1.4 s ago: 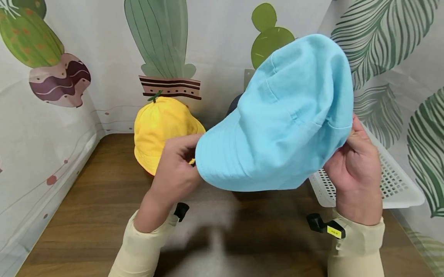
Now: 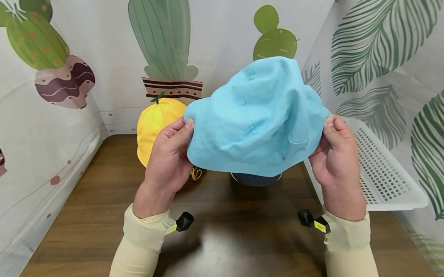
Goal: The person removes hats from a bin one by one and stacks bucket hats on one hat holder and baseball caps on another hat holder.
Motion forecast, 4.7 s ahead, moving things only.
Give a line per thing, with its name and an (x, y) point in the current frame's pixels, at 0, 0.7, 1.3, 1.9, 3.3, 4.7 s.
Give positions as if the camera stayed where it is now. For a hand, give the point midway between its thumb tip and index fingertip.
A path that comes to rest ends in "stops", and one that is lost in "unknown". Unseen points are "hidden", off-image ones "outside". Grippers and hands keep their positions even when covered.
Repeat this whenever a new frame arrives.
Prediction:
light blue bucket hat: (259, 119) (234, 113) (203, 105) (180, 98) (167, 123) (169, 134)
left hand: (195, 120) (175, 106) (152, 97) (135, 97) (132, 118) (136, 135)
right hand: (316, 119) (287, 109) (252, 106) (226, 105) (204, 126) (201, 140)

